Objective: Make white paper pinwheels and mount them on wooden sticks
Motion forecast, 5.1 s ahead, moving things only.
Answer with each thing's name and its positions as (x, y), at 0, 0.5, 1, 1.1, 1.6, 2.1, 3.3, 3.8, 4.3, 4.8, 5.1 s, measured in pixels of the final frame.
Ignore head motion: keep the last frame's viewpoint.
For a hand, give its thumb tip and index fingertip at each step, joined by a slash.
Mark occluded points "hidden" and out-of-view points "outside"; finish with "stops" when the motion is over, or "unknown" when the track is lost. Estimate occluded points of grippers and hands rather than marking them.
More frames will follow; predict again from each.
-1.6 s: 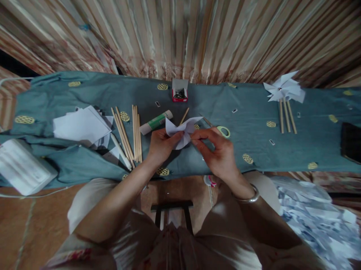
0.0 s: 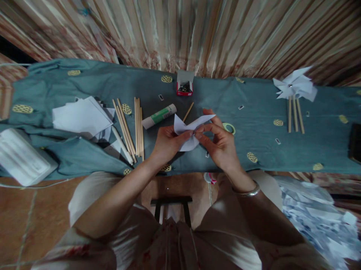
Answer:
right hand: (197, 134)/(196, 135) (196, 134)/(196, 136) (196, 134)/(196, 136) (196, 134)/(196, 135) (195, 133)/(195, 136) (191, 132)/(193, 134) (191, 133)/(196, 125) (192, 132)/(197, 124) (192, 132)/(197, 125) stops

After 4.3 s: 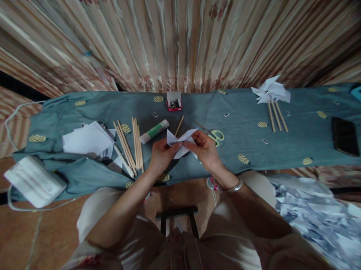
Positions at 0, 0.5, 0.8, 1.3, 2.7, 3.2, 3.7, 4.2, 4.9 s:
white paper pinwheel: (182, 143) (181, 143) (181, 143) (190, 136) (201, 145) stops
wooden stick: (175, 137) (175, 137) (175, 137) (174, 139) (190, 150) (192, 156) (191, 155) (192, 155) (191, 158)
left hand: (184, 142)/(181, 143) (184, 144)/(181, 143) (183, 144)/(181, 144) (168, 132)/(175, 136) (190, 156)/(187, 161) (190, 157)/(187, 166) (191, 158)/(187, 166) (191, 158)/(186, 168) (187, 161)/(186, 159)
right hand: (183, 143)/(188, 137) (182, 143)/(187, 137) (181, 144)/(187, 138) (193, 137)/(195, 131) (212, 145)/(214, 136) (216, 147)/(211, 139) (217, 147)/(214, 137) stops

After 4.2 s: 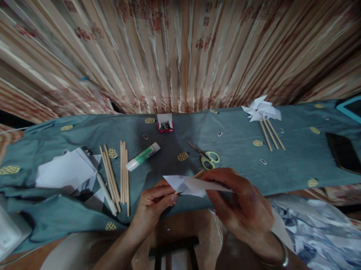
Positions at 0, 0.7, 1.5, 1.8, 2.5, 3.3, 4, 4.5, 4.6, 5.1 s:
white paper pinwheel: (193, 185) (192, 187) (194, 192) (192, 188) (196, 189) (193, 187) (194, 187) (195, 187) (195, 187) (199, 177)
left hand: (182, 194)/(177, 206) (179, 196)/(177, 192) (180, 196)/(177, 195) (185, 198)/(181, 203) (180, 196)/(180, 205) (185, 199)/(183, 209) (185, 200)/(183, 208) (186, 201)/(182, 211) (185, 201)/(182, 211) (186, 200)/(184, 207)
right hand: (210, 186)/(204, 177) (210, 187)/(205, 178) (202, 190)/(204, 180) (210, 190)/(202, 183) (208, 189)/(208, 179) (213, 190)/(207, 181) (213, 189)/(204, 182) (212, 190)/(204, 182) (212, 190)/(204, 183) (206, 177)/(210, 170)

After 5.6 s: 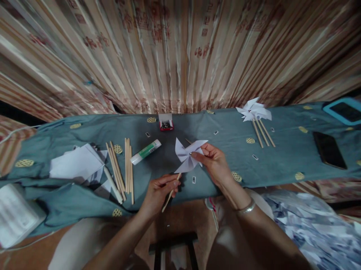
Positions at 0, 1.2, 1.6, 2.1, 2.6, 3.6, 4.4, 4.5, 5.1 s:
white paper pinwheel: (190, 154) (171, 180) (171, 180) (171, 180) (171, 179) (170, 175) (181, 137) (179, 137) (177, 134)
wooden stick: (176, 182) (169, 215) (171, 218) (172, 217) (173, 216) (170, 214) (175, 167) (173, 167) (174, 163)
metal thumbtack: (191, 154) hidden hidden hidden hidden (170, 175) (181, 137) (179, 137) (177, 134)
left hand: (182, 182)/(181, 177) (173, 215)/(171, 206) (175, 216)/(174, 208) (177, 216)/(176, 212) (176, 215)/(175, 211) (174, 212)/(173, 205) (181, 165)/(179, 164) (179, 165)/(177, 164) (179, 162)/(177, 162)
right hand: (191, 154)/(192, 149) (172, 179)/(171, 173) (173, 179)/(171, 173) (174, 178)/(171, 174) (172, 178)/(172, 173) (166, 171)/(170, 171) (196, 127)/(193, 133) (194, 130)/(193, 134) (188, 138)/(187, 140)

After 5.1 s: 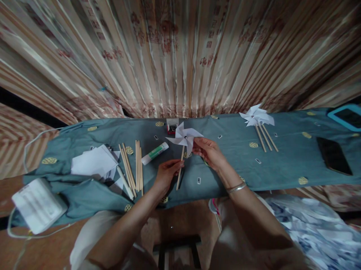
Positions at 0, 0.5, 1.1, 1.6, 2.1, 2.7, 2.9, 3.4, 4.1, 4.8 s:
white paper pinwheel: (184, 137) (185, 137) (185, 138) (185, 137) (188, 139) (191, 140) (192, 141) (189, 140) (187, 139) (186, 139)
metal thumbtack: (184, 137) (185, 137) (185, 138) (185, 137) (188, 139) (191, 140) (192, 141) (189, 140) (187, 139) (186, 139)
right hand: (195, 140)/(193, 143) (191, 144)/(190, 142) (186, 147)/(188, 143) (196, 138)/(197, 141) (199, 133)/(197, 137) (196, 136)/(196, 135) (196, 137)/(197, 136) (195, 137)/(197, 139) (191, 140)/(193, 141) (190, 142)/(191, 144)

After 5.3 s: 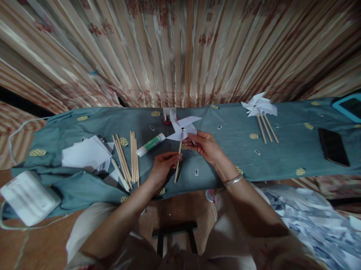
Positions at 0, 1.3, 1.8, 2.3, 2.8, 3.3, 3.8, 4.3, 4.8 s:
right hand: (185, 134)/(187, 137) (196, 126)/(194, 132) (200, 123)/(200, 129) (196, 128)/(198, 133) (193, 131)/(194, 136) (191, 133)/(191, 139) (190, 134)/(191, 142) (202, 121)/(200, 124) (201, 124)/(203, 123)

